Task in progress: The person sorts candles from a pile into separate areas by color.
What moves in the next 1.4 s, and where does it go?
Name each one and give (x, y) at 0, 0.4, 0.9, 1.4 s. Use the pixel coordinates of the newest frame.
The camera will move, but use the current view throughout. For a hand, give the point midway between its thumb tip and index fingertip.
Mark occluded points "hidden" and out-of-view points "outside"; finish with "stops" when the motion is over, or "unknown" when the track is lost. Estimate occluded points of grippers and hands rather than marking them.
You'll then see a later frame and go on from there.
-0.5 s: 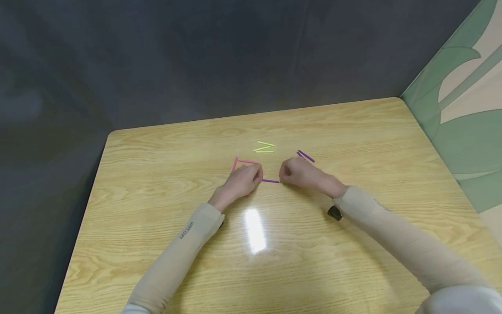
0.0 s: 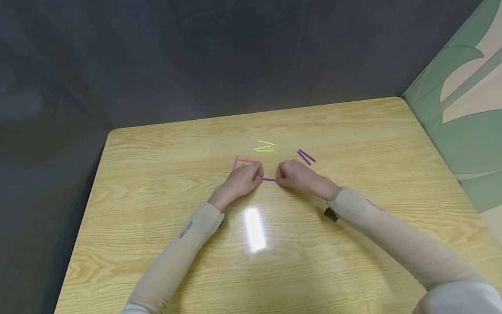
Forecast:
purple candle: (270, 180) (269, 180) (277, 168) (286, 160)
right hand: (284, 181) (284, 181) (292, 172) (302, 163)

